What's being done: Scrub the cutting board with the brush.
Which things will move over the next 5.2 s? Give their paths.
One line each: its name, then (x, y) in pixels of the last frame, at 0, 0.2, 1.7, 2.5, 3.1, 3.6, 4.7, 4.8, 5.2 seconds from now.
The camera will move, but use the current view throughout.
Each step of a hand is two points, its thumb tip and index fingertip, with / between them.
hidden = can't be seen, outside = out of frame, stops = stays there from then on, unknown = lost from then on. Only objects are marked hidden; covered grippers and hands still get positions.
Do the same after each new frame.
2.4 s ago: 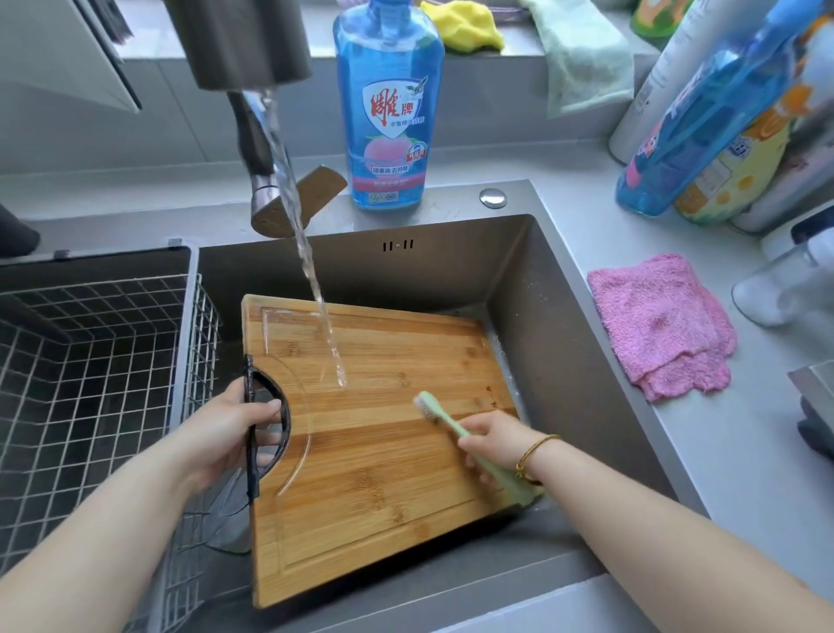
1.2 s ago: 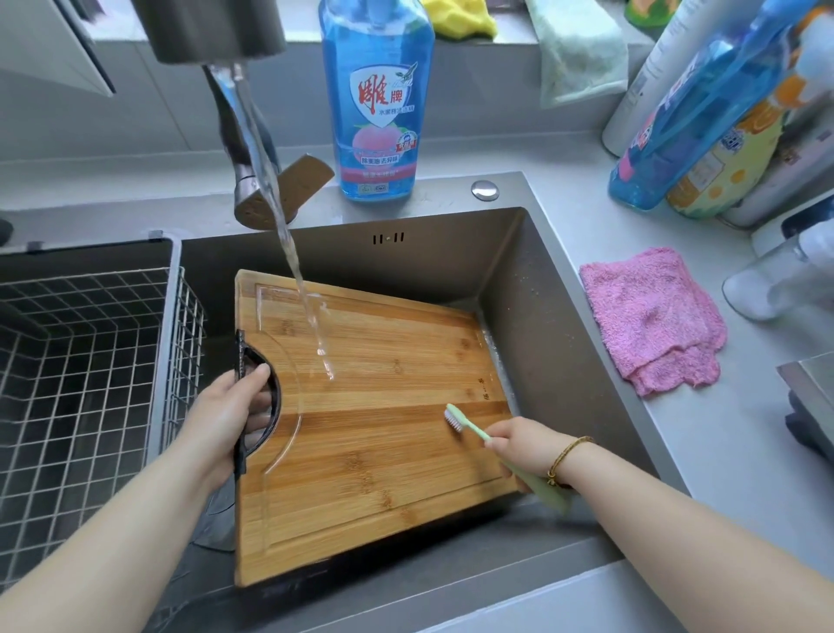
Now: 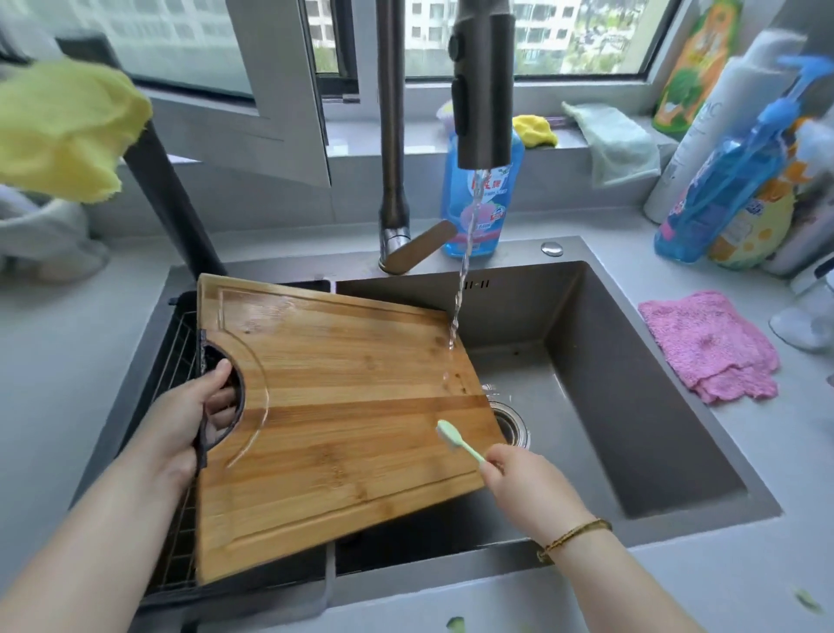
bamboo cutting board: (339, 411) (353, 414) (363, 405) (373, 397) (372, 397) (374, 398) (368, 404) (370, 406) (373, 398)
light green brush: (493, 470) (444, 486) (507, 344) (485, 347) (510, 417) (566, 428) (501, 374) (520, 344) (505, 317)
left hand: (235, 362)/(255, 372) (228, 370)/(248, 378) (238, 373)/(251, 370) (251, 368)/(265, 367) (255, 368)/(267, 367) (260, 375)/(269, 378) stops
right hand: (478, 452)/(482, 477) (420, 471)/(410, 476) (491, 324)/(490, 335) (470, 322)/(468, 336) (495, 392)/(495, 407) (548, 405)/(547, 420) (483, 352)/(487, 368) (504, 321)/(505, 337) (485, 294)/(489, 311)

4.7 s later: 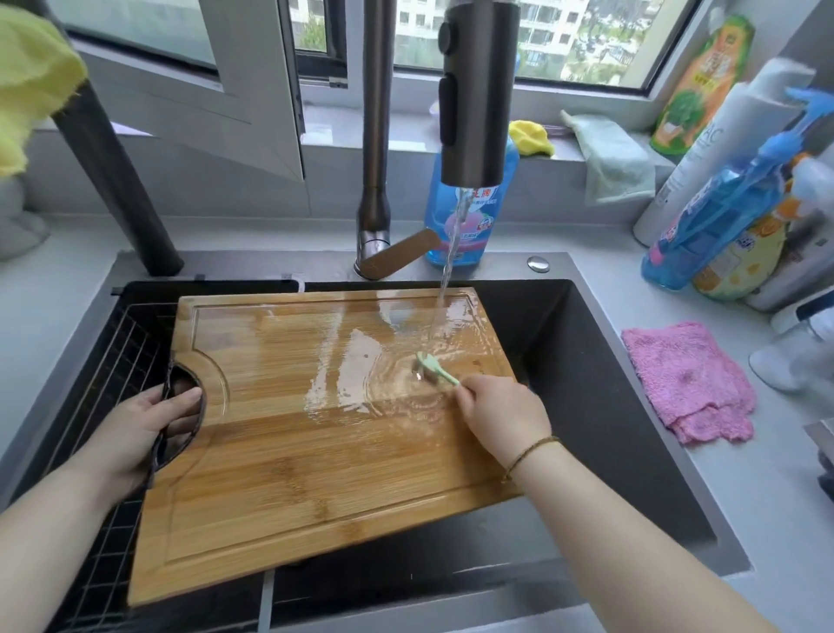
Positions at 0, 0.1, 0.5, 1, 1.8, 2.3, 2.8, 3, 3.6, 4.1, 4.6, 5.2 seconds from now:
bamboo cutting board: (328, 424) (331, 425) (335, 418) (338, 418) (325, 422) (325, 414) (325, 407) (334, 417) (346, 420) (439, 423) (529, 434) (567, 441)
light green brush: (476, 394) (497, 362) (482, 330) (470, 343) (601, 390) (725, 483) (768, 515) (774, 525) stops
left hand: (204, 388)/(215, 391) (205, 389)/(216, 391) (204, 391)/(212, 391) (205, 391)/(220, 385) (190, 395)/(193, 393) unknown
right hand: (458, 376)/(460, 392) (482, 342)/(482, 358) (465, 311)/(468, 328) (455, 325)/(454, 341) (576, 381)/(581, 379) (719, 488)/(715, 479) (746, 492)/(758, 476) (637, 429)/(638, 419) (487, 390)/(492, 414) (589, 383)/(589, 402) (692, 363)/(694, 368) (753, 376)/(744, 382)

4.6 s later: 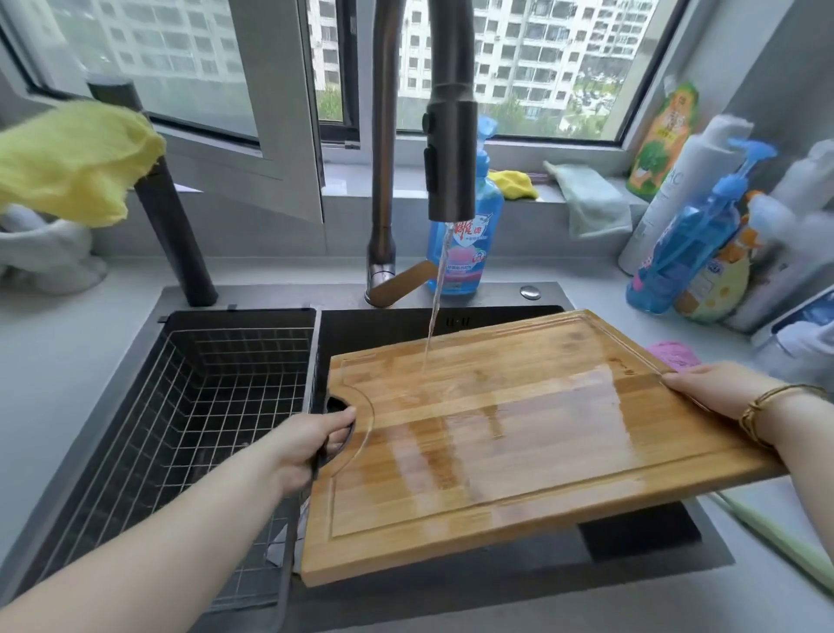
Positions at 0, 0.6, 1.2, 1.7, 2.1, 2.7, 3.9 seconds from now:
bamboo cutting board: (515, 431) (550, 439) (525, 430) (428, 394) (383, 358) (383, 340) (363, 453)
left hand: (362, 417)/(347, 442) (393, 432)/(404, 444) (373, 411)/(384, 416) (276, 341)/(298, 336) (175, 270)/(243, 295) (173, 268)/(211, 275) (185, 406)/(211, 403)
right hand: (655, 367)/(662, 373) (704, 375)/(702, 383) (692, 387)/(691, 377) (599, 415)/(592, 397) (559, 361)/(535, 375) (534, 364)/(530, 360) (526, 433)/(513, 416)

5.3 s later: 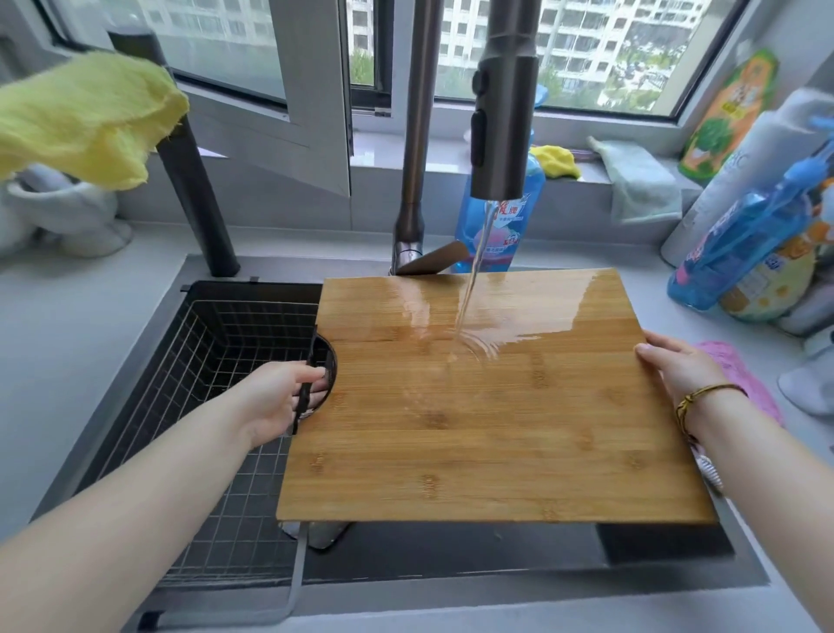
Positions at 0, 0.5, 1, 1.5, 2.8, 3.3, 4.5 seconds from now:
bamboo cutting board: (482, 392) (510, 398) (470, 428) (320, 449) (135, 393) (127, 397) (135, 415)
left hand: (330, 373)/(337, 370) (331, 364)/(341, 366) (283, 367)/(288, 381) (62, 407)/(57, 462) outside outside outside
right hand: (630, 346)/(628, 327) (664, 355)/(667, 340) (621, 414)/(626, 415) (487, 424)/(487, 405) (282, 383)/(318, 368) (283, 375)/(313, 374) (276, 402)/(322, 358)

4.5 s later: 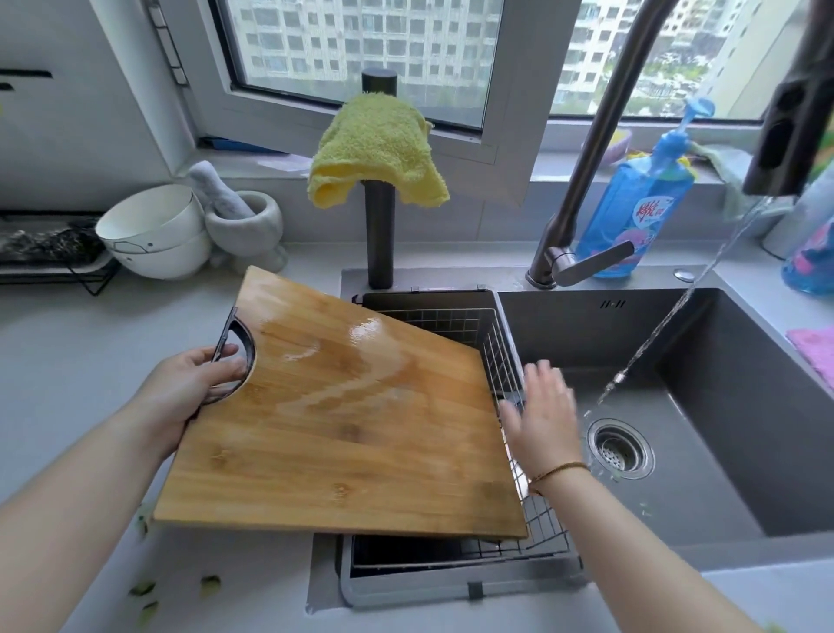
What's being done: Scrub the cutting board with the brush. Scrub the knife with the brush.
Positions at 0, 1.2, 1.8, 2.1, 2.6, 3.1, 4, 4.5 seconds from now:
bamboo cutting board: (352, 415) (452, 390) stops
white-handled kitchen knife: hidden hidden (544, 452) (544, 452) (555, 465) (572, 474) (718, 384) (774, 401)
steel cleaver with pale handle: (543, 416) (543, 416) (543, 416) (543, 416) (540, 439) (559, 447) (560, 482) (560, 482)
left hand: (246, 361)/(245, 349) (364, 346)/(352, 310) (560, 395)/(527, 353) (550, 461)/(513, 407) (544, 402)/(524, 361) (541, 401)/(525, 361) (643, 401)/(622, 402) (718, 418)/(719, 432)
right hand: (500, 393)/(527, 353) (549, 420)/(540, 415) (619, 432)/(601, 419) (559, 405)/(528, 387) (565, 431)/(542, 417) (604, 464)/(586, 451) (693, 434)/(691, 436) (708, 443)/(689, 429)

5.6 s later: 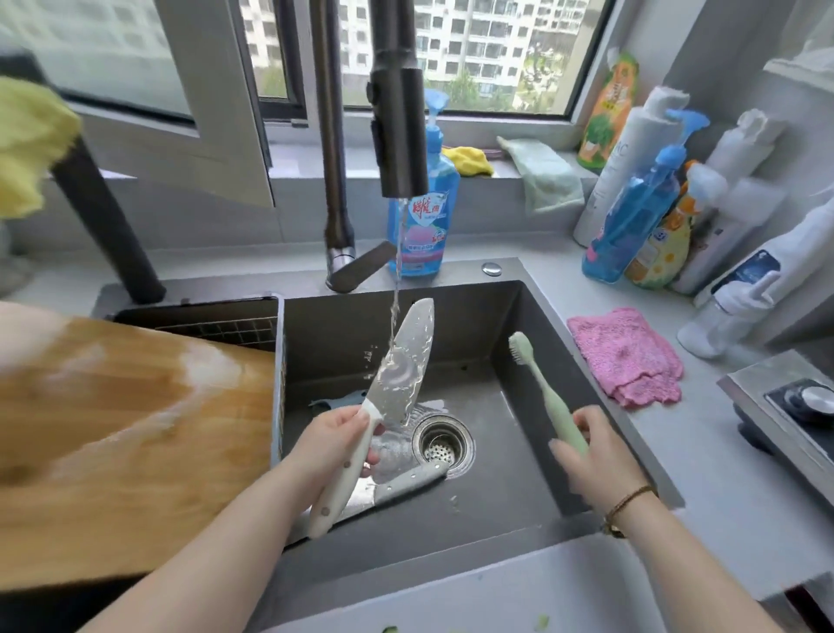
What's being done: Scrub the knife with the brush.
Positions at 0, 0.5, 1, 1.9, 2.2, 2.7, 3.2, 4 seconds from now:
light green brush: (558, 407) (444, 397) (453, 397) (451, 418) (439, 441) (443, 421) (466, 386) (437, 407)
white-handled kitchen knife: (379, 402) (341, 403) (358, 398) (362, 397) (362, 394) (360, 395) (357, 367) (345, 384)
left hand: (366, 410)/(386, 424) (343, 423)/(351, 433) (360, 417)/(366, 430) (358, 418)/(368, 429) (359, 412)/(371, 425) (366, 441)/(375, 417) (288, 450)/(316, 406) (316, 397)/(323, 375)
right hand: (549, 442)/(563, 435) (429, 394)/(420, 394) (442, 387)/(438, 387) (446, 410)/(437, 401) (440, 432)/(430, 418) (439, 414)/(432, 400) (462, 389)/(452, 375) (427, 400)/(429, 396)

